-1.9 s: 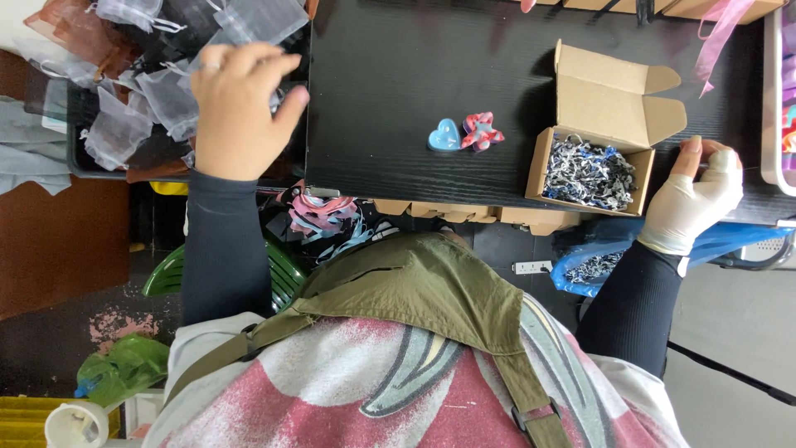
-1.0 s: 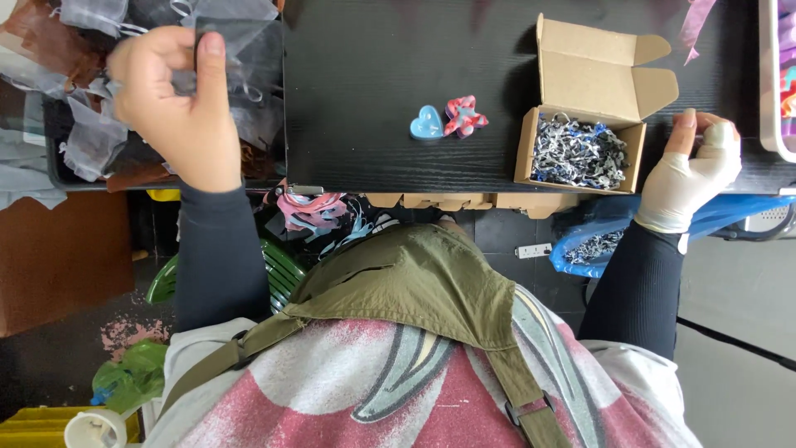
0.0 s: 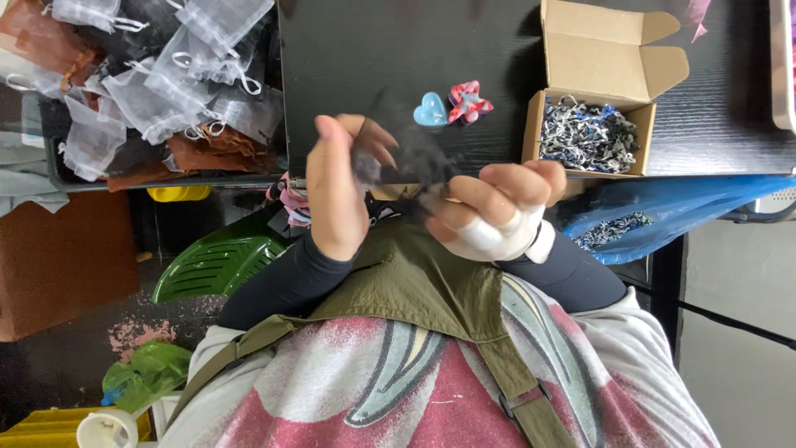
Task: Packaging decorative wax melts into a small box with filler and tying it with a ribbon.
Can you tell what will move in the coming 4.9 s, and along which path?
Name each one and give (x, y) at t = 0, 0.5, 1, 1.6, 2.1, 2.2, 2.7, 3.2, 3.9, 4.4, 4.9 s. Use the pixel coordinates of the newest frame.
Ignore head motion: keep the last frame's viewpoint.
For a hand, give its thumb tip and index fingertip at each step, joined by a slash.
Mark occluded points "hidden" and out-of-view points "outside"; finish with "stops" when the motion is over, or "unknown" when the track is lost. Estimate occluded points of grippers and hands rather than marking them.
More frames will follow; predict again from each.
small cardboard box: (591, 118) (591, 118) (591, 118) (500, 109) stops
red and purple star wax melt: (469, 102) (469, 102) (469, 102) (437, 108) (412, 112) (430, 118) (472, 171) (456, 183) (439, 167) (468, 179) (469, 201)
black organza bag: (404, 156) (402, 216) (354, 183) (350, 182) (350, 171) (363, 173) (412, 179) (428, 189) (428, 178) (466, 203) (467, 202)
left hand: (336, 125)/(383, 152) (422, 280)/(417, 154) (372, 207)/(363, 167) (369, 191)/(355, 157) (367, 180)/(354, 147) (377, 179)/(366, 150) (413, 193)/(408, 155) (430, 212)/(430, 163) (467, 216)/(448, 159) (466, 233)/(471, 170) (449, 173)/(471, 176)
right hand: (435, 196)/(446, 212) (436, 229)/(453, 229) (395, 146)/(392, 82) (395, 161)/(378, 110) (429, 134)/(409, 103) (443, 143)/(424, 104) (470, 204)/(473, 153) (464, 216)/(479, 160) (440, 226)/(463, 187) (479, 209)/(507, 189) (492, 222)/(510, 198)

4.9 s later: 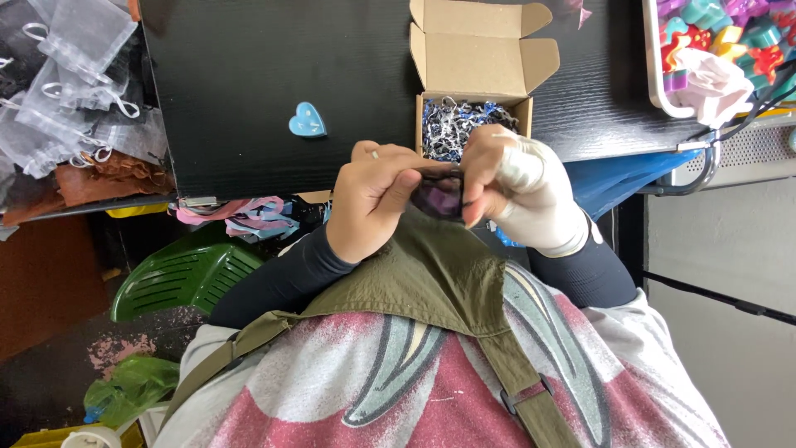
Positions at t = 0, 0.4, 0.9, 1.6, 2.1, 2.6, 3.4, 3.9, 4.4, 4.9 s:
red and purple star wax melt: (440, 197) (425, 201) (401, 198) (471, 115) (435, 138) (430, 131) (425, 123) (406, 111) stops
blue heart wax melt: (306, 121) (306, 121) (306, 121) (306, 121) (306, 121) (306, 121) (299, 118) (322, 128) (384, 181) (460, 185)
black organza bag: (439, 197) (424, 194) (399, 196) (475, 112) (437, 133) (428, 127) (418, 122) (408, 114) stops
left hand: (418, 169)/(442, 168) (387, 145)/(427, 160) (357, 125)/(387, 145) (426, 146)/(420, 146) (438, 180)/(424, 172) (430, 176)/(416, 155) (329, 134)/(292, 97) (348, 146)/(319, 105) (409, 205)/(395, 139) (420, 229)/(388, 116)
right hand: (465, 215)/(481, 189) (486, 177)/(492, 168) (535, 216)/(526, 207) (488, 124)/(507, 116) (453, 132)/(471, 121) (449, 123)/(456, 109) (429, 146)/(440, 103) (408, 153)/(434, 104) (440, 166)/(444, 100) (466, 214)/(452, 157)

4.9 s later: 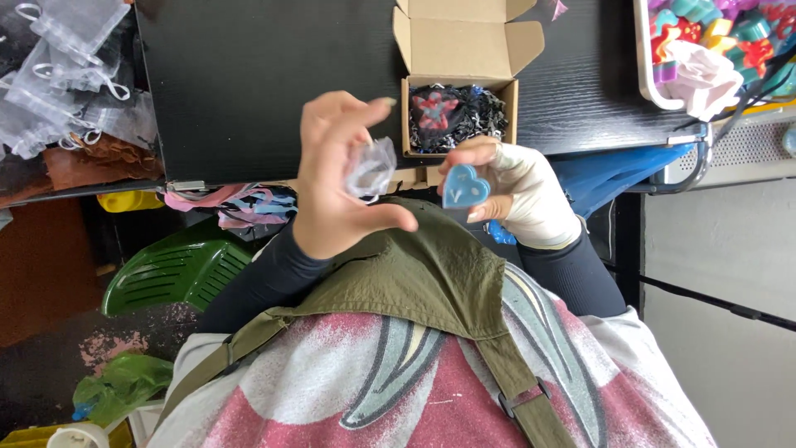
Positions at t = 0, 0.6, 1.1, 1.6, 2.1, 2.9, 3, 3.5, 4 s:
blue heart wax melt: (464, 188) (411, 232) (451, 244) (455, 238) (482, 225) (429, 201) (422, 197) (415, 179) (422, 202)
white organza bag: (371, 169) (380, 200) (395, 250) (399, 220) (425, 210) (421, 201) (420, 197) (415, 177) (428, 200)
left hand: (422, 231)/(391, 116) (314, 176)/(388, 110) (372, 223)/(411, 215) (393, 273)/(415, 163) (430, 232)/(435, 187) (454, 230)/(438, 191) (452, 226)/(435, 181) (451, 208)/(424, 165) (436, 217)/(446, 175)
right hand: (469, 217)/(455, 159) (414, 246)/(397, 219) (459, 268)/(441, 228) (461, 256)/(456, 225) (483, 271)/(491, 203) (437, 233)/(446, 201) (434, 233)/(435, 194) (438, 188)/(444, 170) (454, 201)/(471, 184)

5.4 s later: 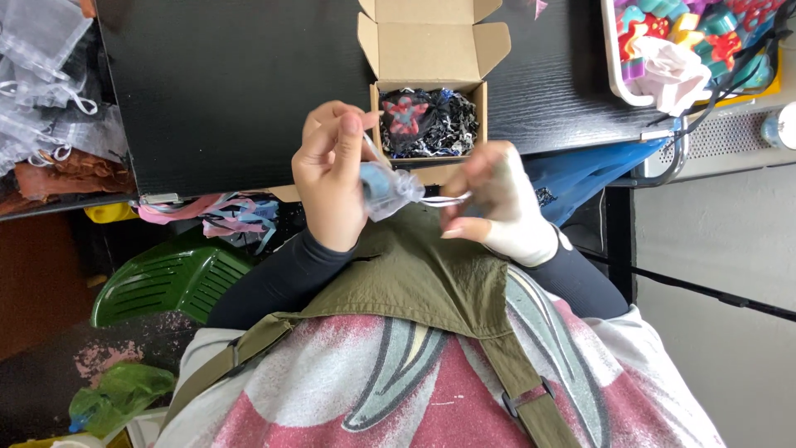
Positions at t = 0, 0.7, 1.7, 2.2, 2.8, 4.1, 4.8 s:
blue heart wax melt: (377, 184) (470, 123) (451, 130) (467, 127) (459, 132) stops
white organza bag: (389, 189) (480, 116) (460, 121) (474, 119) (466, 124) (467, 126) (455, 127)
left hand: (356, 127)/(377, 127) (390, 154)/(373, 139) (404, 172)/(395, 160) (455, 135)/(464, 113) (455, 141)/(457, 116) (453, 143)/(456, 118) (404, 172)/(328, 56)
right hand: (451, 229)/(473, 183) (484, 124)/(504, 102) (454, 116)/(478, 108) (466, 160)/(510, 129) (456, 212)/(458, 207) (448, 182)/(467, 168) (525, 125)/(523, 91)

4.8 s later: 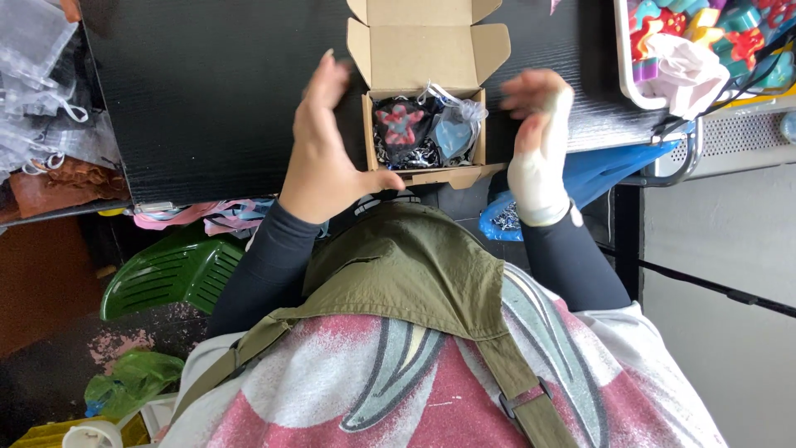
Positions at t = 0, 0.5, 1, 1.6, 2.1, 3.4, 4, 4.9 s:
small cardboard box: (424, 112) (434, 138) (432, 156) (434, 177) (429, 176) (410, 170) (414, 92) (435, 67)
red and purple star wax melt: (398, 123) (398, 150) (393, 162) hidden hidden hidden hidden hidden
blue heart wax melt: (453, 136) (462, 163) (456, 176) hidden hidden hidden hidden hidden
black organza bag: (402, 124) (402, 153) (398, 164) hidden hidden hidden hidden hidden
white organza bag: (455, 127) (465, 153) (458, 167) hidden hidden hidden hidden hidden
left hand: (403, 173)/(323, 57) (418, 207)/(330, 84) (410, 215)/(362, 101) (406, 210)/(381, 140) (401, 209)/(368, 136) (382, 198)/(369, 185) (299, 166)/(285, 157) (168, 213)/(154, 220)
right hand: (526, 127)/(525, 90) (553, 172)/(511, 53) (516, 234)/(474, 106) (468, 225)/(496, 157) (452, 202)/(508, 103) (444, 193)/(467, 173) (421, 167)/(421, 123) (439, 126)/(449, 101)

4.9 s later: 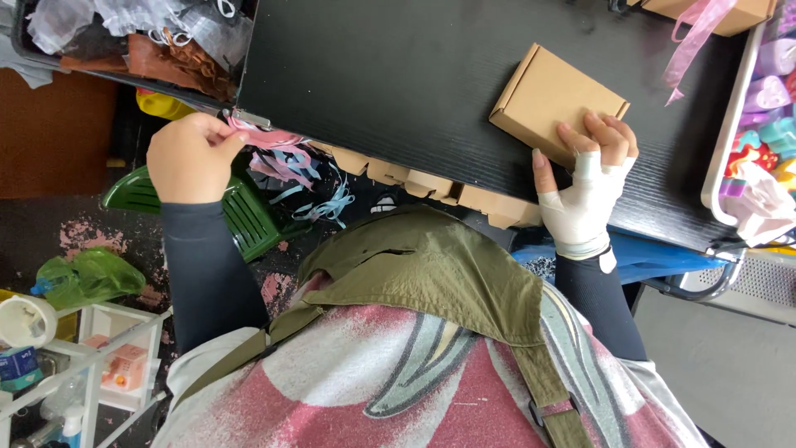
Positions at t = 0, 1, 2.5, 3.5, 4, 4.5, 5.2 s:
small cardboard box: (558, 106) (558, 106) (558, 106) (573, 102) (533, 132) (516, 169) (495, 145)
pink ribbon: (249, 132) (328, 190) (574, 200) (458, 176) (454, 211) (510, 196) (578, 177)
left hand: (241, 133)/(225, 134) (317, 222)/(304, 209) (412, 124)/(414, 94) (461, 169)/(473, 154) (506, 127)/(505, 104) (508, 136)/(527, 130) (493, 129)/(469, 58)
right hand: (536, 156)/(561, 137) (536, 162)/(569, 135) (713, 264)/(719, 257) (545, 166)/(631, 86) (513, 238)/(632, 147) (596, 178)/(552, 168) (602, 178)/(595, 186)

